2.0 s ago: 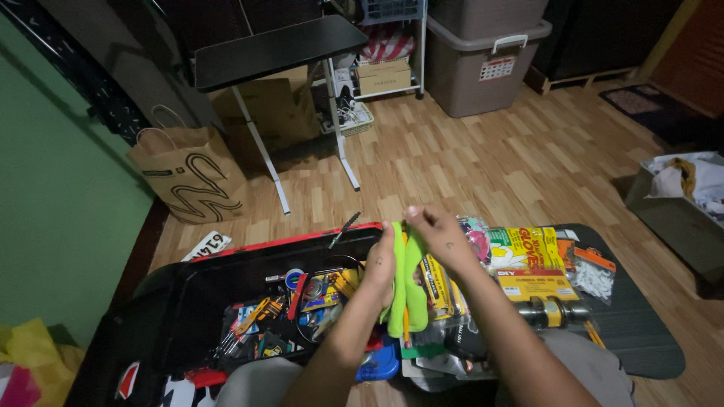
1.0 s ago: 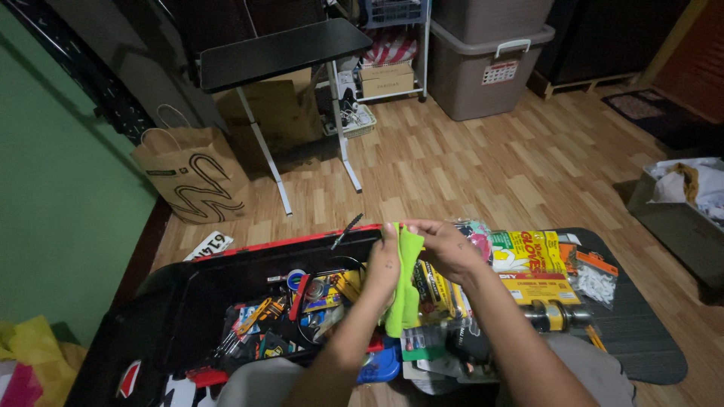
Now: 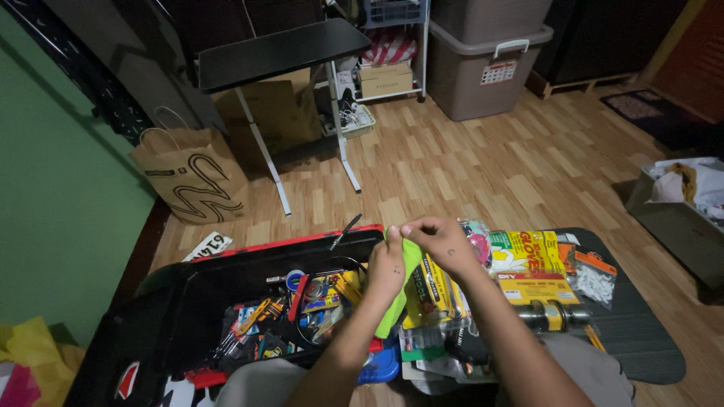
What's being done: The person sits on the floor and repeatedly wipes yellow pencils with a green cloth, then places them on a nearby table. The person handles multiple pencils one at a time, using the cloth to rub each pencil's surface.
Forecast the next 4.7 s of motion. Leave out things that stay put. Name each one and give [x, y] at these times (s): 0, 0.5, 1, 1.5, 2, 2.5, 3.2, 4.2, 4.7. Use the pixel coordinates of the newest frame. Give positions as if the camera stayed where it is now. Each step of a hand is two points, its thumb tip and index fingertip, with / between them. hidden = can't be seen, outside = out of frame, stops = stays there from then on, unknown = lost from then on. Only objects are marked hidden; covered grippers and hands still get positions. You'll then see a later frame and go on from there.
lime green cloth: [403, 277] [405, 279] [410, 281] [405, 286] [406, 291] [405, 289] [408, 286] [405, 290] [423, 270]
yellow pencil: [399, 274] [403, 272] [411, 253] [403, 264] [406, 261] [405, 266] [409, 261] [406, 265] [419, 249]
left hand: [393, 227]/[404, 246] [398, 229]/[405, 251] [402, 233]/[411, 255] [396, 231]/[421, 247] [399, 234]/[420, 251] [400, 232]/[418, 253] [403, 234]/[412, 259] [400, 233]/[420, 236] [410, 235]/[412, 256]
right hand: [405, 231]/[404, 232] [410, 229]/[413, 231] [424, 215]/[420, 212] [413, 233]/[405, 224] [418, 225]/[411, 215] [415, 232]/[416, 223] [422, 231]/[425, 224] [415, 236]/[417, 225] [428, 222]/[437, 215]

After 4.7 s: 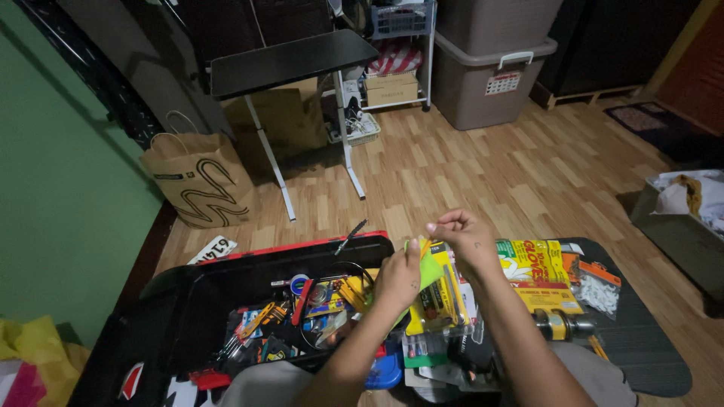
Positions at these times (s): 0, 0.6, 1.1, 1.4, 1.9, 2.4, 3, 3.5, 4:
lime green cloth: [425, 275] [429, 276] [426, 277] [422, 276] [401, 282] [397, 267] [390, 263] [383, 256] [381, 255]
yellow pencil: [422, 253] [432, 250] [443, 244] [443, 243] [437, 237] [431, 226] [426, 216] [403, 251] [403, 259]
left hand: [413, 240]/[415, 261] [420, 246]/[416, 268] [419, 250]/[413, 272] [410, 244]/[409, 265] [376, 236]/[406, 250] [368, 232]/[389, 235] [369, 230]/[386, 231] [364, 221]/[379, 233] [371, 223]/[375, 234]
right hand: [431, 227]/[439, 220] [456, 214]/[466, 208] [475, 206]/[487, 203] [484, 202]/[496, 201] [477, 201]/[486, 201] [451, 210]/[442, 214] [425, 221]/[419, 220] [404, 251]/[407, 248] [394, 267]/[402, 256]

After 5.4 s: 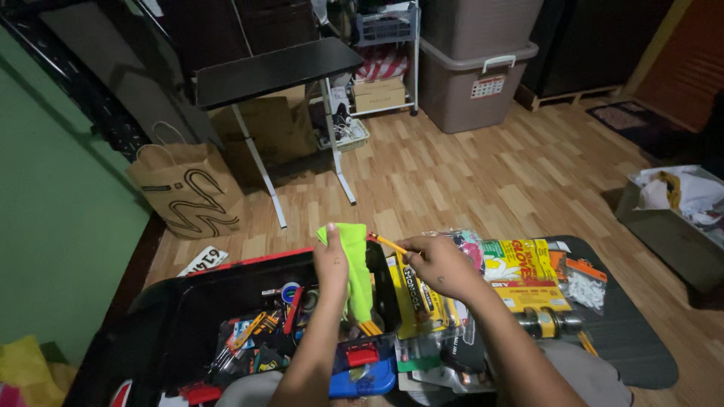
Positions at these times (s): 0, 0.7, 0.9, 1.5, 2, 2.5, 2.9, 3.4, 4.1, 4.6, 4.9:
lime green cloth: [356, 269] [384, 281] [383, 250] [398, 278] stops
yellow pencil: [405, 252] [425, 245] [428, 242] [428, 244] [427, 247] [481, 241] [562, 256] [635, 286] [660, 327] [626, 336] [617, 335]
left hand: [330, 224]/[346, 235] [365, 256]/[369, 253] [353, 246]/[362, 239] [369, 270]/[361, 275] [401, 219]/[403, 215] [437, 201]/[429, 199] [514, 206]/[507, 206] [582, 228]/[579, 231] [605, 283]/[613, 279] [580, 296]/[583, 297] [578, 293]/[571, 294]
right hand: [409, 256]/[399, 247] [425, 251]/[422, 238] [429, 250]/[425, 237] [433, 255]/[424, 236] [438, 261]/[427, 244] [515, 279]/[511, 265] [601, 306]/[599, 291] [679, 346]/[681, 340] [713, 382]/[712, 371] [679, 383]/[677, 375] [664, 384]/[661, 369]

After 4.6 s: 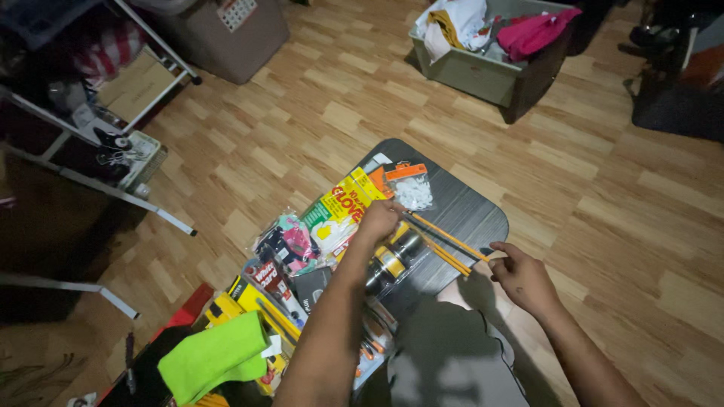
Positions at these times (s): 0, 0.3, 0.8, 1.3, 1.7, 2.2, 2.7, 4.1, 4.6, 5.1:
yellow pencil: [445, 236] [442, 235] [443, 240] [446, 240] [442, 244] [434, 239] [432, 238] [430, 263] stops
left hand: [400, 215]/[405, 212] [402, 208]/[400, 210] [403, 206]/[398, 206] [427, 206]/[424, 206] [429, 222]/[428, 219] [415, 207]/[414, 208] [410, 205]/[411, 206] [159, 341]/[171, 323] [162, 377]/[143, 371] [163, 389]/[181, 372]
right hand: [494, 261]/[493, 247] [487, 266]/[483, 247] [480, 263]/[477, 253] [475, 249]/[476, 243] [446, 262]/[449, 241] [447, 258]/[447, 242] [443, 251]/[450, 235] [166, 384]/[172, 372] [174, 370]/[175, 345] [206, 384]/[185, 339]

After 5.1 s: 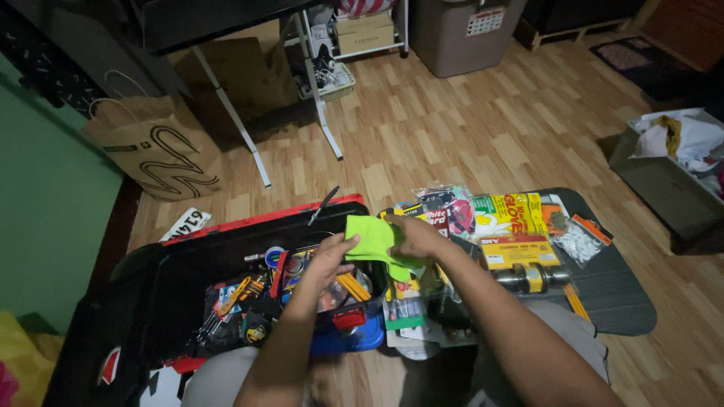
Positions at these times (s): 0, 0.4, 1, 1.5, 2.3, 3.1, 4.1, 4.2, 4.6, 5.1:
lime green cloth: [378, 243] [367, 238] [251, 226] [249, 224] [298, 240] [296, 251] [282, 249] stops
yellow pencil: hidden hidden hidden [332, 272] [326, 230] [323, 240] [317, 237] [312, 236] [311, 230] [316, 230]
left hand: [354, 237]/[356, 237] [319, 211]/[340, 203] [210, 220]/[227, 208] [196, 222]/[216, 209] [248, 215]/[285, 209] [276, 211]/[292, 224] [253, 208]/[272, 219] [247, 207]/[267, 218] stops
right hand: [390, 254]/[387, 217] [375, 249]/[368, 240] [325, 257]/[334, 257] [331, 267]/[341, 264] [365, 240]/[351, 228] [350, 254]/[344, 241] [348, 259]/[346, 227] [352, 250]/[354, 225] [363, 234]/[365, 225] [371, 219]/[381, 236]

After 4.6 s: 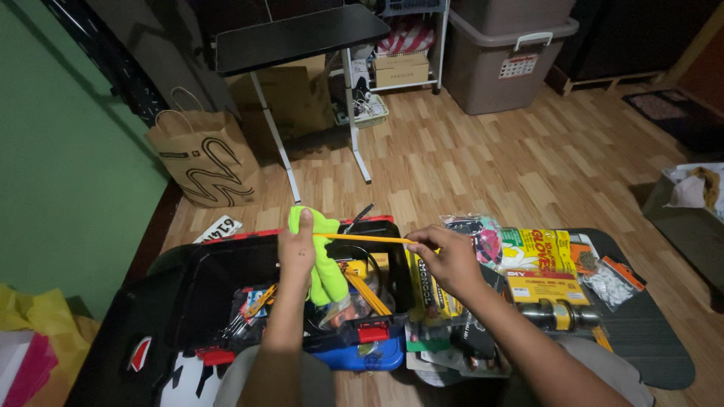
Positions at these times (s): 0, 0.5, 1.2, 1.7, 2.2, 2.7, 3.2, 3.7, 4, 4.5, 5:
lime green cloth: [322, 256] [325, 255] [325, 255] [359, 265] [359, 265] [372, 261] [383, 264] [348, 257] [338, 258] [330, 254] [321, 254]
yellow pencil: [362, 237] [366, 238] [368, 236] [407, 244] [437, 224] [399, 253] [390, 260] [350, 271] [336, 261] [334, 264] [328, 271]
left hand: [307, 211]/[316, 221] [310, 210]/[319, 222] [310, 211]/[317, 222] [348, 220]/[359, 234] [341, 221]/[359, 230] [350, 225]/[376, 235] [355, 228]/[391, 233] [320, 215]/[343, 225] [302, 213]/[328, 225] [294, 212]/[319, 221] [280, 214]/[305, 222]
right hand: [411, 246]/[413, 237] [419, 232]/[425, 250] [414, 244]/[416, 238] [403, 250]/[393, 238] [435, 223]/[427, 225] [394, 259]/[398, 266] [387, 268]/[393, 282] [362, 300]/[372, 325] [357, 299]/[353, 325] [363, 295]/[364, 320] [353, 312]/[338, 328]

